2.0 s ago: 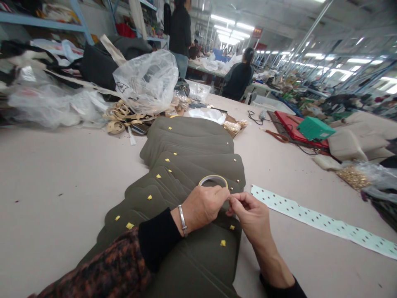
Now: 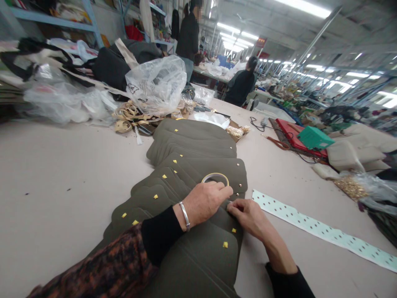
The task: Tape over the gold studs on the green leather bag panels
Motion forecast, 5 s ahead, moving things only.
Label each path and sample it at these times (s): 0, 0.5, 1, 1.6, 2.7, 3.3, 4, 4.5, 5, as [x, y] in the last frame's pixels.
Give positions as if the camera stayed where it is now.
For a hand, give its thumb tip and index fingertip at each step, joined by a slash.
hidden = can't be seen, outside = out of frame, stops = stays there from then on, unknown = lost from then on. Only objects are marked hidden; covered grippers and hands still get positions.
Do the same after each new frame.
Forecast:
left hand: [227, 198]/[227, 198] [233, 204]/[240, 190] [230, 203]/[229, 208] [225, 201]/[223, 203] [224, 201]/[222, 204] [224, 201]/[222, 203] [224, 201]/[222, 204] [224, 202]/[222, 205] [220, 198]/[221, 200]
right hand: [231, 206]/[230, 214] [238, 204]/[231, 202] [236, 202]/[233, 205] [241, 188]/[240, 192] [240, 189]/[239, 188] [249, 184]/[248, 184] [238, 185]/[238, 187] [241, 172]/[244, 167] [240, 189]/[243, 193]

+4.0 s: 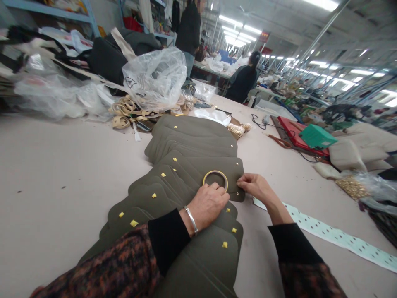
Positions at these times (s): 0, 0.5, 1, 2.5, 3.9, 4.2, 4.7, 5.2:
yellow tape roll: [215, 182] [215, 186] [212, 182] [220, 190] [214, 186] [219, 186] [220, 190] [222, 191]
left hand: [224, 201]/[223, 203] [225, 202]/[223, 205] [220, 197]/[222, 199] [231, 205]/[229, 209] [224, 203]/[224, 205] [228, 201]/[233, 201] [232, 204]/[240, 189] [233, 206]/[238, 202]
right hand: [239, 185]/[239, 186] [243, 171]/[246, 166] [242, 189]/[244, 193] [242, 192]/[241, 195] [239, 185]/[235, 189] [240, 203]/[239, 211] [240, 205]/[233, 200] [240, 205]/[237, 209]

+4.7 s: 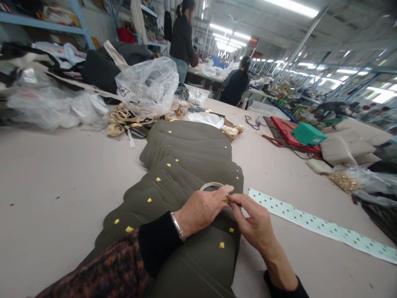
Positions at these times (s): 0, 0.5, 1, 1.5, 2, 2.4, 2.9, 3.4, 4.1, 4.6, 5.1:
yellow tape roll: [213, 190] [216, 191] [220, 195] [211, 194] [210, 185] [210, 187] [210, 187] [212, 187] [216, 188] [215, 190] [211, 188]
left hand: [226, 204]/[233, 189] [227, 206]/[231, 201] [231, 213]/[227, 218] [220, 211]/[220, 213] [219, 198]/[220, 201] [218, 201]/[220, 203] [217, 201]/[219, 203] [221, 200]/[222, 204] [228, 203]/[235, 190] [229, 206]/[227, 210] [220, 206]/[220, 208]
right hand: [234, 204]/[226, 200] [234, 205]/[231, 209] [238, 197]/[237, 199] [237, 197]/[237, 204] [238, 196]/[237, 203] [239, 198]/[236, 203] [242, 201]/[240, 200] [235, 197]/[234, 203] [235, 203]/[228, 203] [233, 201]/[232, 204] [236, 191]/[235, 194]

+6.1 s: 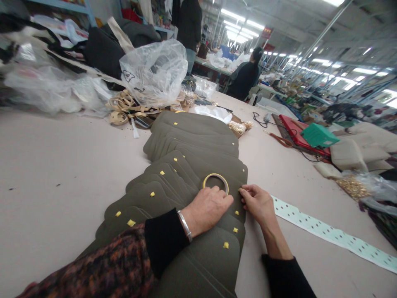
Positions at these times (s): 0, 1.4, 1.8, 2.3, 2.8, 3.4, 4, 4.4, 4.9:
yellow tape roll: [216, 185] [223, 186] [227, 190] [224, 191] [220, 188] [219, 190] [218, 190] [224, 183] [226, 187]
left hand: [225, 204]/[225, 206] [231, 201]/[237, 200] [235, 206]/[244, 190] [234, 204]/[233, 206] [229, 206]/[229, 209] [226, 208]/[227, 210] [225, 206]/[226, 208] [235, 198]/[238, 195] [238, 204]/[245, 188]
right hand: [241, 188]/[241, 188] [242, 215]/[242, 225] [246, 209]/[240, 204] [244, 210]/[240, 211] [248, 198]/[247, 202] [244, 200]/[242, 203] [245, 203]/[240, 202] [242, 210]/[240, 218] [244, 203]/[237, 200]

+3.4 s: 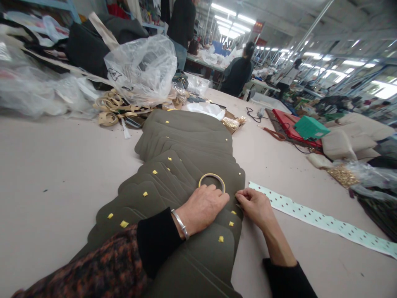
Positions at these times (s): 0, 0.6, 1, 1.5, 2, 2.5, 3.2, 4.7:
yellow tape roll: [212, 185] [211, 185] [215, 178] [216, 182] [211, 183] [212, 180] [210, 180] [72, 165]
left hand: [220, 203]/[222, 205] [219, 201]/[220, 203] [227, 192]/[230, 190] [231, 198]/[237, 182] [225, 195]/[225, 198] [222, 197]/[222, 199] [219, 198]/[220, 201] [91, 171]/[104, 155]
right hand: [238, 194]/[237, 197] [239, 197]/[234, 197] [237, 204]/[234, 212] [236, 197]/[230, 195] [234, 198]/[229, 198] [241, 186]/[240, 188] [245, 186]/[243, 185] [231, 175]/[227, 168]

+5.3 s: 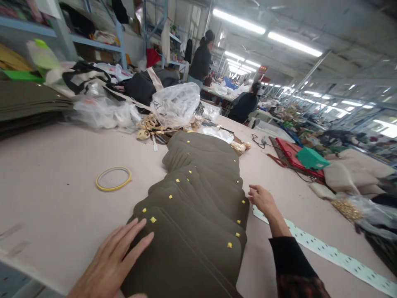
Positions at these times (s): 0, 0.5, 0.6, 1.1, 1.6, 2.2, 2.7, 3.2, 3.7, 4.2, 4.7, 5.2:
stack of green leather panels: [189, 236] [191, 238] [195, 237] [178, 240] [151, 251] [187, 240] [192, 241] [207, 244] [199, 237] [199, 246] [203, 255] [203, 252]
left hand: [146, 291]/[151, 238] [150, 291]/[151, 235] [150, 292]/[150, 235] [150, 293]/[141, 233] [145, 283]/[122, 245] [133, 279]/[122, 186] [149, 287]/[127, 206] [177, 261]/[203, 214] [170, 261]/[202, 226] [167, 264]/[206, 225] [170, 281]/[205, 231] [171, 272]/[206, 232]
right hand: [252, 188]/[247, 186] [227, 193]/[232, 196] [220, 191]/[223, 189] [194, 257]/[189, 226] [190, 289]/[172, 251] [230, 260]/[201, 229] [225, 256]/[206, 217] [248, 266]/[237, 226] [262, 287]/[268, 254] outside [275, 281]/[249, 262] [296, 268]/[291, 229]

